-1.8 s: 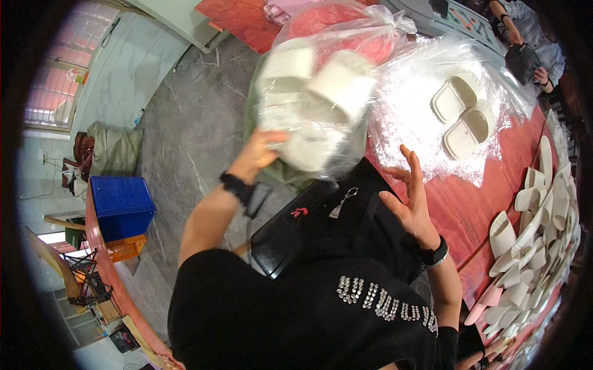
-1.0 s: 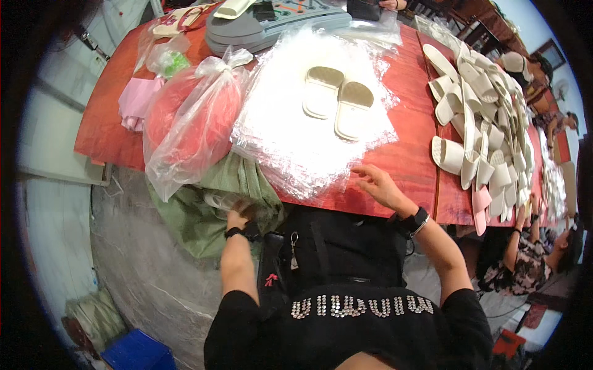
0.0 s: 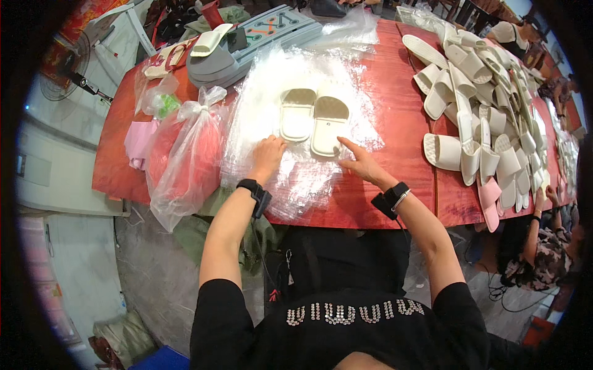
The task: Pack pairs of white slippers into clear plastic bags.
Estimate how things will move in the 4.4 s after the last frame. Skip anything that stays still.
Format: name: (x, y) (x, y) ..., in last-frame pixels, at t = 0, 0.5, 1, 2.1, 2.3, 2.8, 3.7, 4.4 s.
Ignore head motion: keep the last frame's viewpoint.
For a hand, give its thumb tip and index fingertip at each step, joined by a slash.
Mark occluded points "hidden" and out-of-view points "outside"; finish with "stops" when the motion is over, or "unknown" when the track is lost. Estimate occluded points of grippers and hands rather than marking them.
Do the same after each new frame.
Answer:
clear plastic bag: (283, 153) (268, 125) (373, 220) (439, 180) (454, 186) (471, 221) (434, 262) (464, 251)
white slipper: (296, 114) (295, 88) (302, 136) stops
left hand: (289, 148)/(282, 144) (248, 77)/(248, 85) (403, 181)/(398, 176) (395, 178)/(394, 174) (413, 208)/(420, 196) (436, 235)/(452, 236) (432, 248)/(445, 249) (442, 174)/(447, 151)
right hand: (340, 162)/(339, 139) (332, 149)/(326, 140) (381, 139)/(372, 131) (390, 218)/(410, 189) (416, 218)/(429, 199) (444, 229)/(448, 224) (444, 274)/(443, 263) (481, 279)/(482, 277)

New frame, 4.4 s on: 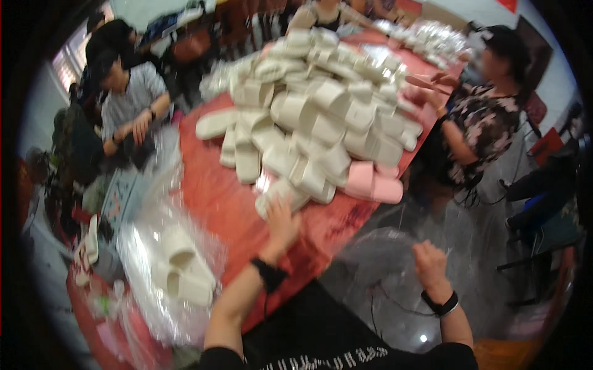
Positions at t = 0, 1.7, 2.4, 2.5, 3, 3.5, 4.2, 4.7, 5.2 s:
clear plastic bag: (378, 252) (374, 268) (371, 260) (378, 252) (385, 220) (379, 201) (325, 205) (255, 226) (210, 246)
white slipper: (281, 197) (233, 209) (175, 230) (187, 230) (223, 241) (235, 232) (212, 220) (212, 285) (199, 310)
white slipper: hidden hidden (214, 215) (232, 228) (266, 250) (266, 250) (234, 245) (244, 321) (248, 344)
left hand: (300, 215)/(286, 195) (212, 202)/(210, 186) (146, 221)/(141, 201) (162, 217)/(160, 202) (213, 230)/(211, 219) (249, 233)/(247, 237) (208, 235)/(219, 227) (225, 309)/(233, 292) (227, 336)/(226, 321)
right hand: (420, 255)/(418, 254) (421, 261)/(413, 256) (428, 243)/(420, 240) (439, 230)/(431, 229) (444, 209)/(440, 186) (417, 215)/(409, 192) (346, 185)/(330, 153) (266, 248)/(232, 228) (232, 268)/(194, 259)

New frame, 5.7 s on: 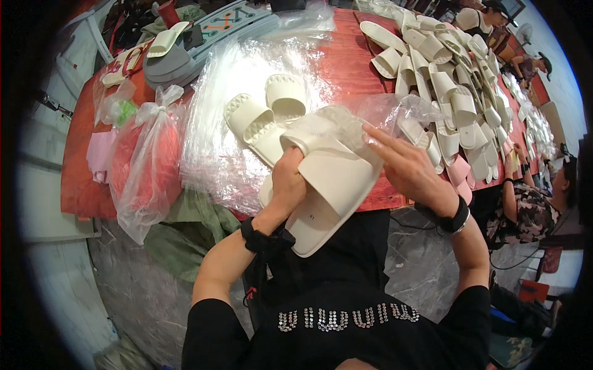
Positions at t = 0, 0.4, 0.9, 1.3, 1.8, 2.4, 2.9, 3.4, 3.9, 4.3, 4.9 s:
clear plastic bag: (385, 120) (377, 142) (390, 152) (377, 157) (345, 143) (342, 145) (340, 144) (344, 151) (352, 149) (361, 149) (354, 160)
white slipper: (310, 139) (305, 154) (323, 167) (331, 170) (322, 151) (324, 137) (324, 129) (337, 130) (345, 127) (352, 119) (345, 134)
white slipper: (334, 194) (346, 176) (357, 207) (366, 201) (362, 169) (357, 164) (364, 142) (374, 143) (385, 139) stops
left hand: (312, 157)/(315, 147) (321, 163)/(318, 154) (351, 184)/(350, 171) (341, 196)/(341, 186) (327, 168)/(324, 162) (337, 156)/(331, 149) (339, 134)/(329, 121) (355, 192)/(365, 172) (341, 170)/(340, 147) (342, 160)/(341, 135) (312, 205)/(327, 186)
right hand: (389, 162)/(369, 139) (363, 205)/(342, 188) (328, 165)/(334, 137) (320, 168)/(317, 164) (353, 221)/(361, 195) (359, 200)/(359, 195) (366, 212)/(369, 209) (368, 217)/(370, 215) (373, 204)/(382, 194) (395, 195)/(393, 196) (386, 207)/(390, 200)

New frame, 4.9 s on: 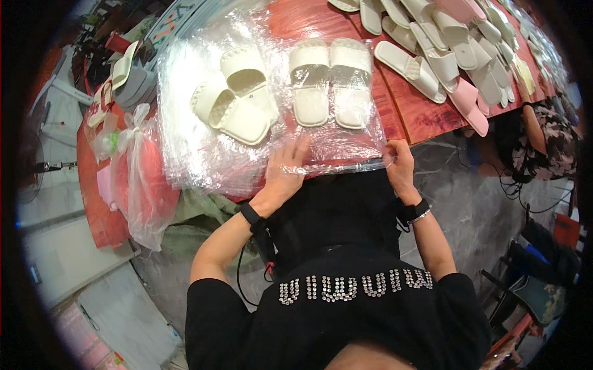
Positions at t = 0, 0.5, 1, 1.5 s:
clear plastic bag: (334, 109) (333, 109) (329, 108) (349, 131)
white slipper: (309, 83) (309, 83) (304, 91) (310, 106)
white slipper: (351, 83) (351, 83) (347, 92) (368, 95)
left hand: (303, 168)/(311, 144) (319, 163)/(323, 144) (313, 166)/(311, 153) (375, 148)/(388, 113)
right hand: (385, 152)/(388, 144) (384, 138)/(389, 130) (352, 130)/(351, 133) (398, 130)/(383, 113)

